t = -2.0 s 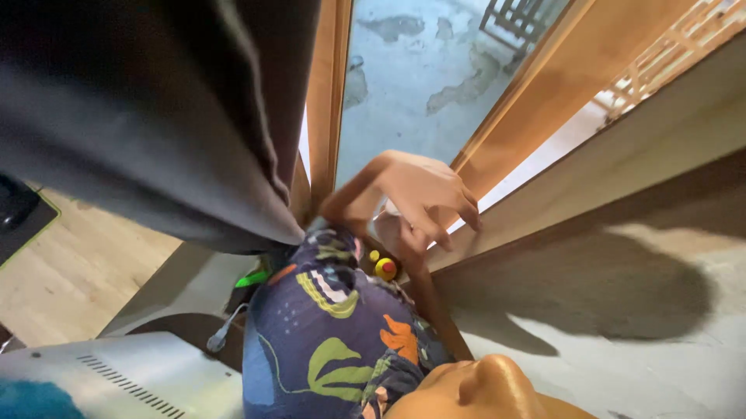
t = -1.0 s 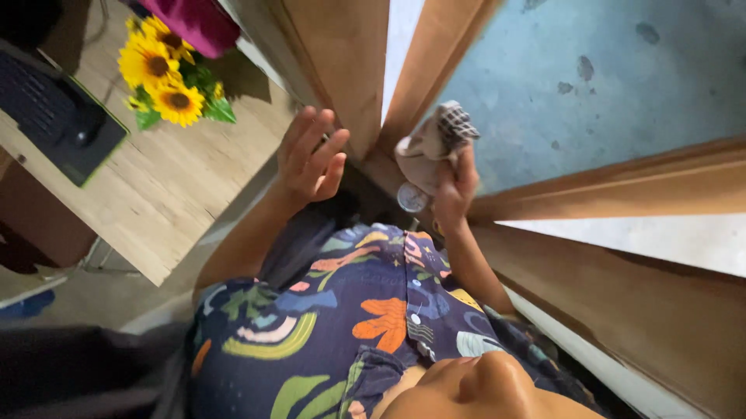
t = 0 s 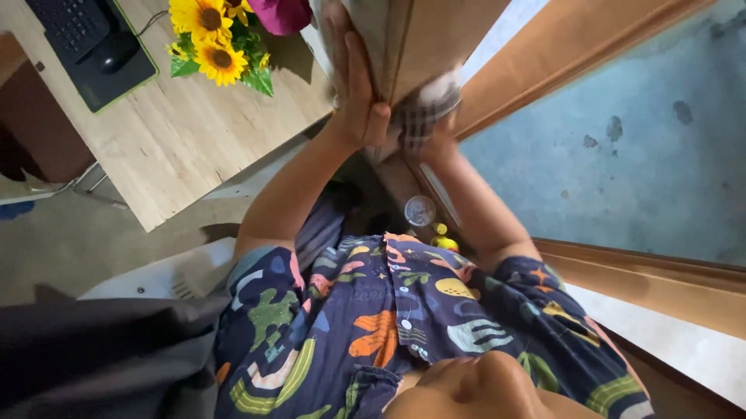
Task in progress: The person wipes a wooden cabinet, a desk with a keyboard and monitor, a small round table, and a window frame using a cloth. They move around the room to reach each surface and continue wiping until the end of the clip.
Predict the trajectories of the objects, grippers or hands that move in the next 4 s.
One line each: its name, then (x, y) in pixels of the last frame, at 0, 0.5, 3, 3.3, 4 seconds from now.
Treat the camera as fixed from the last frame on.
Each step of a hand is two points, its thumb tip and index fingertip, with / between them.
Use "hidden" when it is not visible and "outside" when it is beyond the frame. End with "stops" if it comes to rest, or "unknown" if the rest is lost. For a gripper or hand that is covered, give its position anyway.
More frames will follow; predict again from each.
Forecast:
beige cloth with dark checkered side: (428, 108) (456, 51) (399, 137) (433, 90) (419, 117)
left hand: (380, 111)/(351, 39) (371, 123)/(350, 30) (381, 175)/(348, 103) (385, 168)/(354, 108) (385, 175)/(356, 111)
right hand: (435, 59)/(455, 63) (420, 95)/(435, 79) (380, 146)/(399, 128) (424, 103)/(426, 80) (399, 123)/(408, 109)

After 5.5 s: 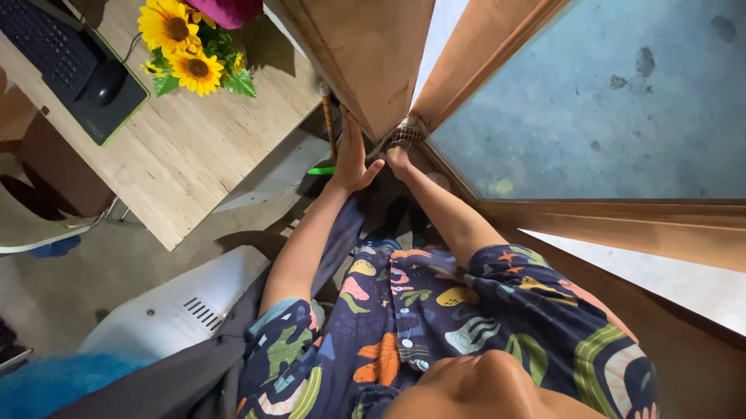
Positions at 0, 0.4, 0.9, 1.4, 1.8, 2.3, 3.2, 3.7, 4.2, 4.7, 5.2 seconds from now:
beige cloth with dark checkered side: (407, 132) (408, 128) (507, 77) (515, 59) (529, 66) (505, 44) outside (517, 35) (531, 23) (577, 13) outside
left hand: (386, 164)/(350, 110) (387, 167)/(349, 109) (404, 168)/(372, 114) (487, 115)/(505, 57) (495, 75)/(525, 46) (510, 78)/(525, 50) (593, 12)/outside (520, 89)/(507, 74) (541, 82)/(547, 60) unknown
right hand: (385, 156)/(387, 157) (396, 134)/(395, 137) (463, 84)/(484, 71) (480, 86)/(493, 51) (499, 112)/(503, 100) (548, 132)/(544, 119) (583, 138)/(574, 125) (654, 149)/(692, 146) (685, 124)/outside (689, 125)/outside (688, 125)/outside

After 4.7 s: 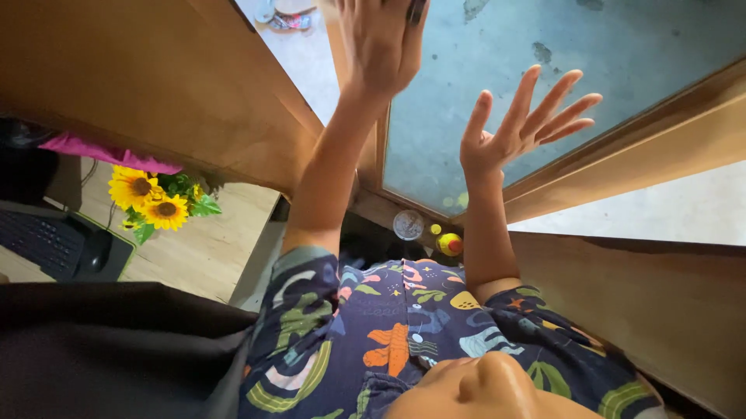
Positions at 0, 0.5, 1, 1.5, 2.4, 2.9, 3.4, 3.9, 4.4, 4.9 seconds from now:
beige cloth with dark checkered side: (387, 52) (412, 29) (376, 116) (404, 74) (365, 135) (503, 53) (626, 73) (632, 82) (473, 169) (448, 169)
right hand: (490, 91)/(534, 70) (489, 91)/(530, 71) (487, 93)/(525, 70) (483, 94)/(522, 70) (486, 101)/(513, 78) (527, 128)/(556, 121) (559, 172)/(599, 154) (653, 167)/(709, 154) (626, 159)/(681, 148) (606, 163)/(644, 156)

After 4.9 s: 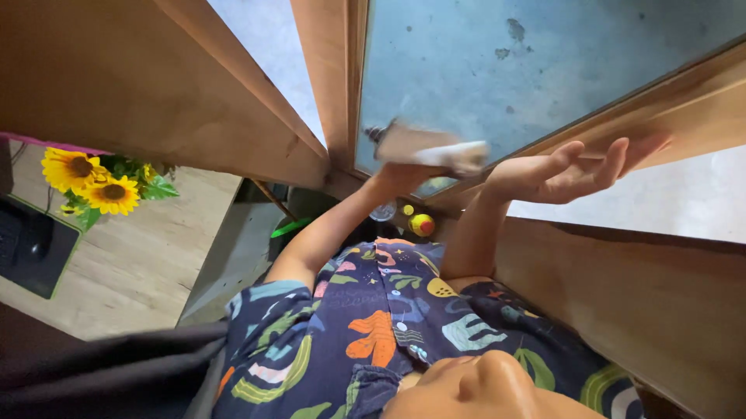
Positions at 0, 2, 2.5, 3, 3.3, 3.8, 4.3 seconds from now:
beige cloth with dark checkered side: (425, 149) (497, 116) (508, 102) (520, 88) (527, 79) (453, 98) (367, 105)
left hand: (447, 166)/(455, 162) (504, 154)/(517, 138) unknown
right hand: (584, 147)/(621, 141) (581, 146)/(632, 131) (568, 114)/(616, 98) (558, 109)/(607, 102) (573, 126)/(632, 119) (548, 131)/(602, 130) (381, 152)/(379, 138)

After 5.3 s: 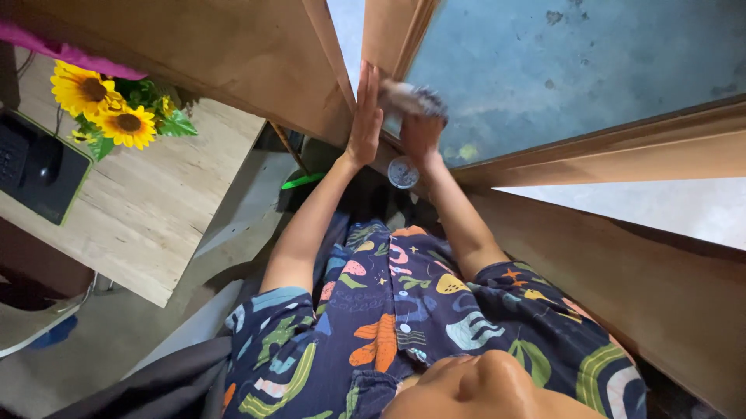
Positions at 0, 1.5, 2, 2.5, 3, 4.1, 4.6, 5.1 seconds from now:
beige cloth with dark checkered side: (414, 100) (544, 83) (475, 150) (462, 49) (419, 140) (541, 119) (460, 60) outside
left hand: (377, 108)/(375, 69) (410, 106)/(391, 50) (413, 113)/(399, 61) (390, 108)/(381, 58) (379, 137)/(371, 103) (420, 118)/(398, 57) (419, 107)/(407, 34) (428, 80)/outside
right hand: (407, 111)/(405, 94) (495, 101)/(558, 108) (451, 150)/(481, 148) (426, 60)/(442, 58) (393, 143)/(394, 145) (506, 110)/(535, 110) (432, 66)/(435, 51) outside

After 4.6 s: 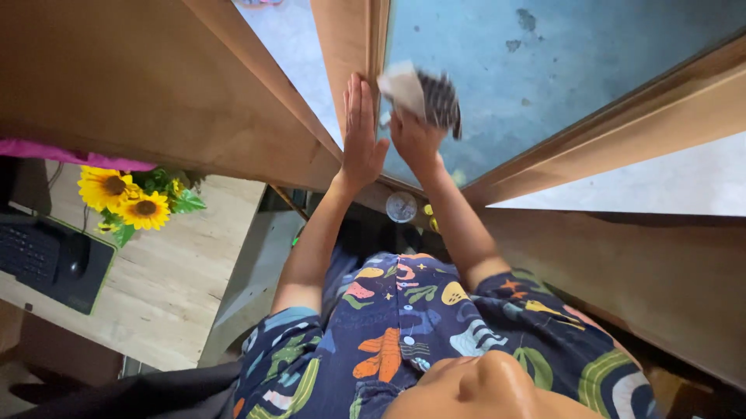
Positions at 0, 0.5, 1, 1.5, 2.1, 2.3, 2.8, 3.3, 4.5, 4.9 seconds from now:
beige cloth with dark checkered side: (420, 97) (447, 26) (618, 67) (477, 160) (460, 152) (500, 135) (419, 105) (422, 44) (634, 153) (508, 195)
left hand: (387, 141)/(366, 85) (388, 117)/(362, 56) (398, 107)/(361, 39) (408, 136)/(375, 93) (409, 123)/(375, 89) (406, 130)/(375, 95) (391, 137)/(359, 91) (398, 136)/(369, 85) (456, 142)/(436, 92) (450, 162)/(438, 120)
right hand: (397, 106)/(397, 94) (393, 30)/(397, 2) (578, 44)/(637, 33) (459, 154)/(461, 176) (434, 150)/(443, 159) (464, 128)/(481, 133) (395, 111)/(400, 123) (392, 72)/(399, 67) (603, 152)/(643, 159) (487, 194)/(497, 188)

